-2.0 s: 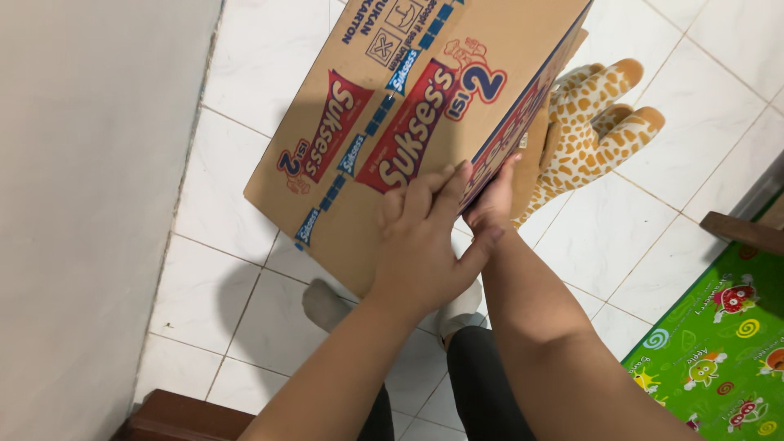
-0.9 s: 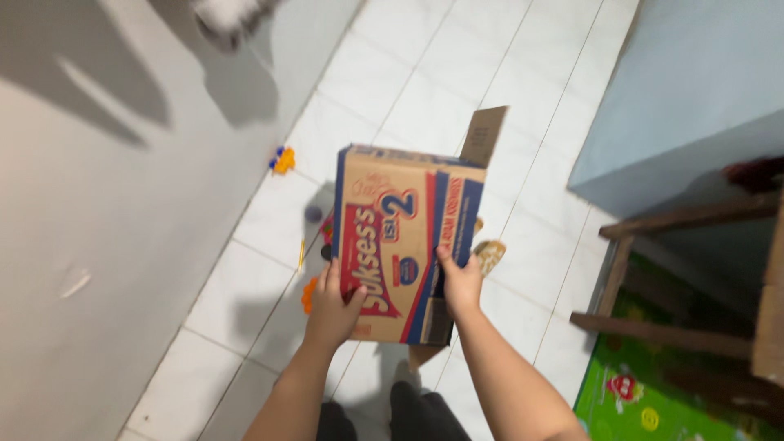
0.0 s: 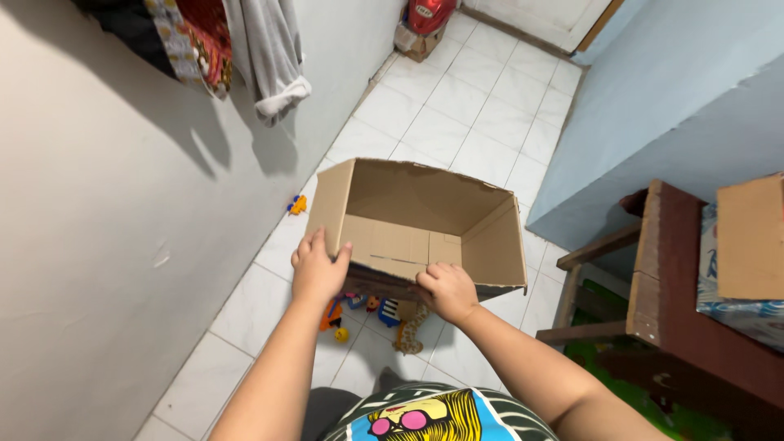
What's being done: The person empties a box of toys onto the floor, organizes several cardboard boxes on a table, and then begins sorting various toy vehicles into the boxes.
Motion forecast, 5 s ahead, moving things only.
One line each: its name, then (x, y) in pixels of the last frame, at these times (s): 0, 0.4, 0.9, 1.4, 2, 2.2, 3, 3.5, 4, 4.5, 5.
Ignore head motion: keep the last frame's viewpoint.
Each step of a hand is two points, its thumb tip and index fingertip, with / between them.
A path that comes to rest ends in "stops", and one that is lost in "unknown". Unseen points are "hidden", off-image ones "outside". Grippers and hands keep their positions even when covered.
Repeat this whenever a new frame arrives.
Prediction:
Sukses's printed cardboard box: (419, 229) (461, 247) (553, 290) outside outside outside outside outside outside outside outside
left hand: (349, 251)/(321, 230) (355, 258)/(354, 243) (423, 260)/(422, 246) (624, 357)/(623, 340) outside outside outside outside outside outside outside
right hand: (418, 292)/(425, 288) (431, 314)/(440, 306) (616, 348)/(659, 344) outside outside outside outside outside outside outside outside

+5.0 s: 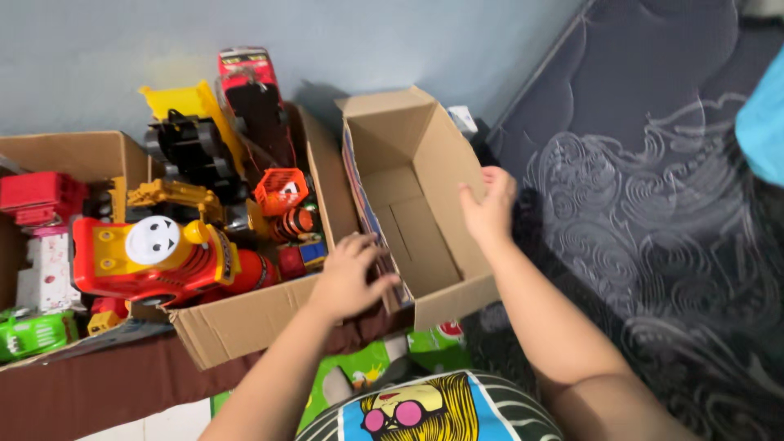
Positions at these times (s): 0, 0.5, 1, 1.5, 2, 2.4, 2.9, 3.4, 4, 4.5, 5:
Sukses's printed cardboard box: (419, 206) (425, 216) (418, 212) (424, 211) (453, 211) stops
brown cardboard box with blue mark: (245, 239) (245, 239) (245, 239) (245, 239) (245, 239) (270, 282) (255, 272) (257, 296) (259, 307) (273, 358) (299, 357)
large red toy bus: (255, 108) (255, 108) (255, 108) (255, 108) (255, 108) (255, 108) (252, 162) (249, 174) (253, 191) (337, 275) (376, 264)
yellow toy dump truck: (194, 141) (194, 141) (194, 141) (194, 141) (194, 141) (194, 141) (181, 179) (180, 198) (187, 210) (280, 256) (306, 250)
yellow toy excavator: (184, 202) (184, 202) (184, 202) (184, 202) (184, 202) (184, 202) (176, 240) (173, 258) (170, 271) (226, 310) (251, 309)
red and yellow toy train mixer: (165, 260) (165, 260) (165, 260) (165, 260) (165, 260) (165, 260) (182, 305) (181, 321) (163, 331) (172, 349) (186, 355)
small orange striped tiger toy: (294, 224) (294, 224) (294, 224) (294, 224) (294, 224) (294, 224) (279, 276) (283, 293) (288, 308) (308, 378) (334, 373)
small red and yellow toy truck: (303, 257) (303, 257) (303, 257) (303, 257) (303, 257) (303, 257) (294, 310) (296, 328) (297, 342) (296, 410) (317, 411)
small blue toy train: hidden (314, 298) (314, 298) (314, 298) (306, 312) (301, 321) (295, 331) hidden hidden hidden (283, 434)
orange toy shopping cart: (281, 191) (281, 191) (281, 191) (281, 191) (281, 191) (281, 191) (269, 242) (267, 258) (275, 272) (315, 339) (344, 335)
tiny white toy car: (289, 191) (289, 191) (289, 191) (289, 191) (289, 191) (289, 191) (254, 257) (253, 275) (257, 293) (305, 371) (349, 356)
left hand: (395, 281)/(382, 250) (416, 345)/(410, 328) (399, 331)/(397, 317) (402, 323)/(400, 305) (358, 312)/(342, 298) (208, 344)/(174, 351) (214, 346)/(168, 337) (204, 359)/(176, 340) (194, 370)/(172, 353) (171, 359)/(156, 342) (221, 384)/(148, 397)
right hand: (463, 187)/(485, 173) (395, 153)/(397, 131) (395, 134)/(397, 122) (415, 212)/(420, 181) (375, 228)/(374, 200) (328, 243)/(343, 209) (353, 252)/(368, 238) (353, 266)/(365, 248) (353, 281)/(366, 265) (336, 369)/(350, 358) (412, 280)/(422, 272)

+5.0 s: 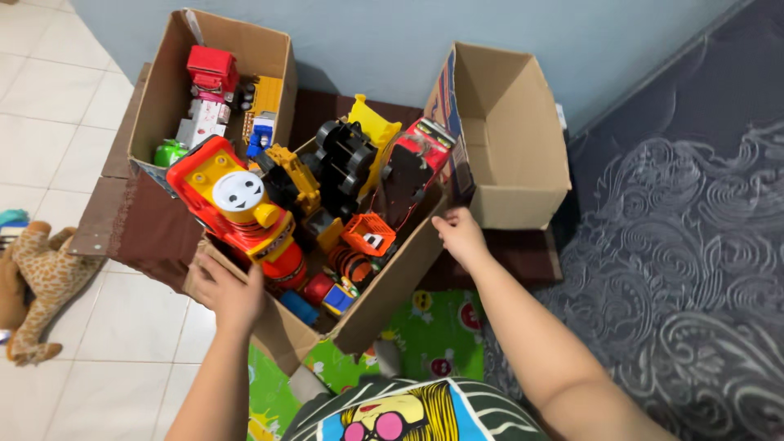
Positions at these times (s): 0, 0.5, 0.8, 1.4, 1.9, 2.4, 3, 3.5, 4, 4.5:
brown cardboard box with blue mark: (325, 251) (328, 248) (309, 275) (272, 317) outside outside outside outside outside outside
large red toy bus: (412, 172) (397, 185) (374, 223) (313, 234) (172, 389) outside outside outside outside outside
yellow toy dump truck: (353, 153) (351, 157) (326, 191) (242, 229) (45, 427) outside outside outside outside outside
yellow toy excavator: (298, 190) (296, 202) (267, 227) (217, 276) outside outside outside outside outside outside
red and yellow toy train mixer: (241, 211) (228, 216) (188, 239) (136, 323) outside outside outside outside outside outside
small orange striped tiger toy: (353, 263) (339, 277) (309, 307) (287, 342) outside outside outside outside outside outside
small red and yellow toy truck: (331, 294) (310, 301) (276, 328) (265, 373) outside outside outside outside outside outside
small blue toy train: (299, 307) (284, 314) (248, 336) (235, 390) outside outside outside outside outside outside
orange toy shopping cart: (369, 234) (359, 248) (330, 280) (299, 310) outside outside outside outside outside outside
tiny white toy car: (372, 240) (364, 254) (334, 285) (304, 314) outside outside outside outside outside outside
left hand: (255, 262)/(198, 254) (262, 316)/(219, 287) (215, 325)/(189, 315) (197, 410)/(191, 415) outside outside outside outside outside outside
right hand: (435, 221)/(445, 217) (426, 209)/(431, 204) (403, 235)/(409, 226) (360, 233)/(355, 222) (242, 328)/(249, 321) outside outside outside outside outside

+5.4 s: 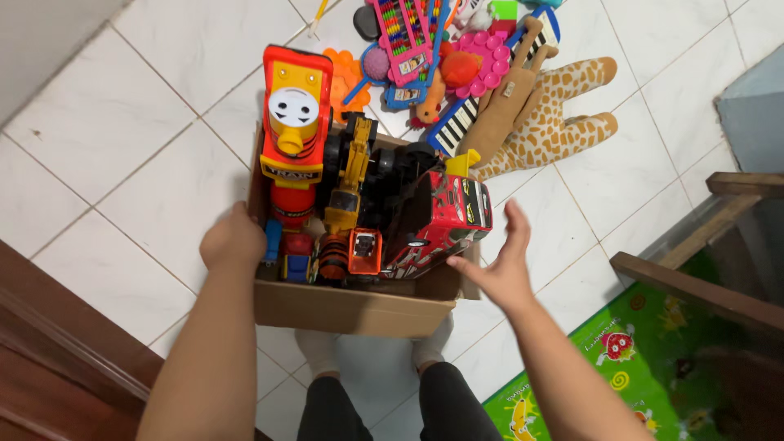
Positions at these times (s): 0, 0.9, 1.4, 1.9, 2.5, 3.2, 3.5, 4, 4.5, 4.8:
brown cardboard box with blue mark: (358, 239) (363, 232) (360, 232) (358, 239) (360, 235) (356, 229) (357, 218) (354, 215) (337, 217) (338, 212)
large red toy bus: (439, 223) (593, 175) (591, 122) (486, 104) (466, 99) (435, 99) stops
yellow toy dump truck: (410, 178) (410, 178) (410, 178) (410, 178) (410, 178) (423, 170) (422, 178) (422, 187) (414, 196) (402, 210)
orange toy shopping cart: (364, 251) (391, 171) (465, 115) (544, 55) stops
left hand: (251, 221)/(246, 216) (255, 200)/(250, 154) (254, 200)/(245, 156) (253, 205)/(246, 157) (249, 192)/(248, 147) (247, 196)/(244, 144) (244, 193)/(243, 143) (370, 240)/(349, 209) (350, 287)/(355, 287) (351, 271)/(352, 274)
right hand: (451, 260)/(512, 204) (722, 208)/(710, 150) (714, 209)/(682, 185) (552, 157)/(533, 152) (503, 142)/(540, 139) (437, 211)/(435, 184) (443, 224)/(435, 201) (428, 235)/(426, 216) (435, 239)/(434, 215) (405, 270)/(398, 244)

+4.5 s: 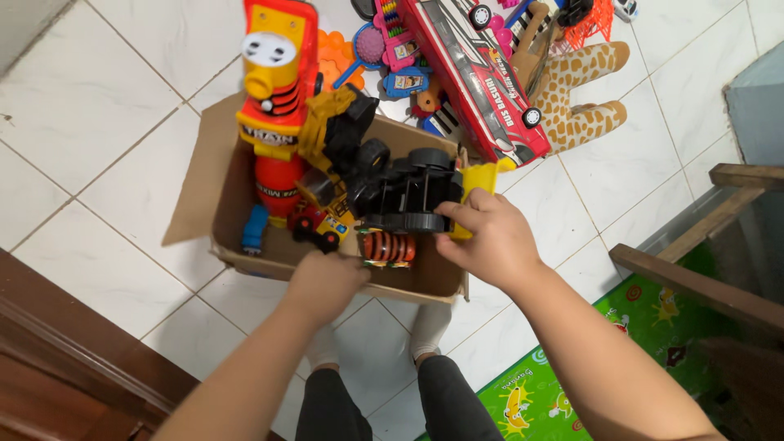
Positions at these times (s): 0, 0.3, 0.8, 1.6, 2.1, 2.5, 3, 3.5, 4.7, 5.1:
brown cardboard box with blue mark: (333, 208) (334, 202) (321, 205) (324, 207) (322, 215) (314, 217) (291, 222) (271, 243) stops
yellow toy dump truck: (419, 196) (405, 216) (520, 149) (552, 84) (538, 98) stops
yellow toy excavator: (337, 145) (337, 145) (337, 145) (337, 145) (337, 145) (340, 165) (387, 185) (409, 161) (350, 147) (350, 147)
red and yellow toy train mixer: (277, 104) (277, 104) (277, 104) (277, 104) (277, 104) (277, 104) (277, 104) (277, 104) (255, 181) (377, 149)
left hand: (350, 284)/(355, 283) (350, 267)/(351, 270) (334, 270)/(346, 261) (329, 266)/(342, 262) (331, 272)/(345, 265) (328, 272)/(341, 269) (316, 304)/(297, 289) (280, 338)/(269, 317) stops
right hand: (443, 236)/(441, 209) (410, 272)/(401, 244) (627, 162)/(628, 148) (593, 119)/(582, 112) (495, 136)/(532, 118) (392, 185)/(374, 168) (471, 216)/(469, 193) (454, 178)/(465, 164) (379, 175)/(357, 135) (443, 219)/(477, 191)

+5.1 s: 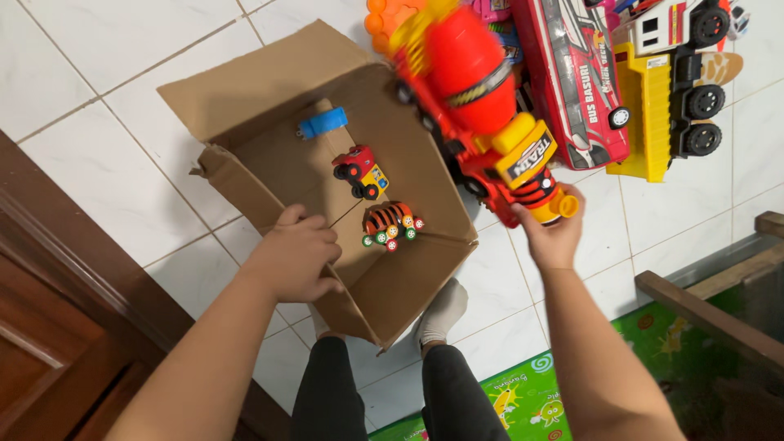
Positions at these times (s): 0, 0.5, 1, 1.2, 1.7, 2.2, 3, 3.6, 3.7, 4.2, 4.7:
brown cardboard box with blue mark: (333, 196) (323, 194) (315, 180) (325, 174) (308, 178) (186, 213) (194, 211) (212, 288) (255, 302) (429, 225) (512, 299)
red and yellow toy train mixer: (488, 116) (428, 104) (441, 101) (446, 101) (424, 125) stops
small orange striped tiger toy: (391, 224) (391, 224) (391, 224) (391, 224) (358, 215) (307, 232) hidden hidden hidden hidden hidden
small red and yellow toy truck: (361, 173) (361, 173) (361, 173) (361, 173) (361, 173) (206, 192) hidden hidden hidden hidden hidden
small blue toy train: (322, 124) (322, 124) (322, 124) (322, 124) (322, 124) (111, 160) hidden hidden hidden hidden hidden
left hand: (334, 291)/(325, 266) (312, 292)/(300, 270) (302, 256)/(279, 212) (285, 228)/(239, 185) (244, 238)/(214, 201) (151, 298)/(61, 249) (243, 248)/(139, 207) (173, 333)/(102, 335) (206, 345)/(145, 328) (474, 399)/(451, 306) outside/(547, 408)
right hand: (512, 205)/(555, 184) (452, 183)/(497, 162) (450, 179)/(492, 158) (456, 193)/(491, 163) (366, 225)/(354, 180) (328, 255)/(335, 202) (332, 211)/(340, 192) (320, 300)/(307, 288) (359, 312)/(345, 300) (571, 230)/(528, 208) (670, 292)/(604, 258)

